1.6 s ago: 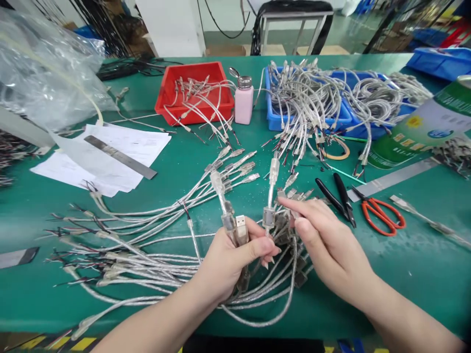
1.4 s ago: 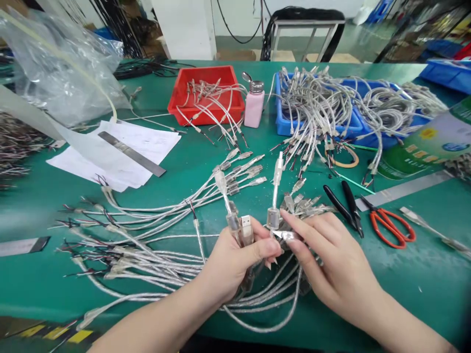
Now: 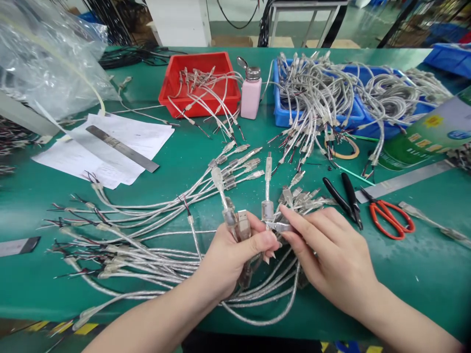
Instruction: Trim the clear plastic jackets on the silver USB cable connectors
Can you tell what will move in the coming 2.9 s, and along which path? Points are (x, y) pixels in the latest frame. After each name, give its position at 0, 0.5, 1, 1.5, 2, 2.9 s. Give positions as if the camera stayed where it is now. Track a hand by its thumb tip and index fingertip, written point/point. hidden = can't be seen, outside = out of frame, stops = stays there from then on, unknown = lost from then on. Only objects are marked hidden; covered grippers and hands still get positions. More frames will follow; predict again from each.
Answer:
bunch of silver USB cables: (241, 235) (243, 237) (241, 233) (242, 228) (242, 234) (257, 256)
small metal blade: (283, 227) (321, 196) (309, 185) (302, 212) (302, 212) hidden
black-handled cutters: (347, 200) (347, 200) (347, 200) (333, 185) (362, 192) (295, 218)
left hand: (277, 232)/(265, 237) (276, 232)/(275, 237) (263, 220)/(267, 211) (262, 218)/(263, 210) (271, 227)/(266, 223) (293, 258)/(285, 253)
right hand: (287, 234)/(280, 209) (316, 215)/(303, 190) (308, 206)/(292, 189) (326, 186)/(325, 184) (354, 191)/(342, 175) (300, 240)/(285, 243)

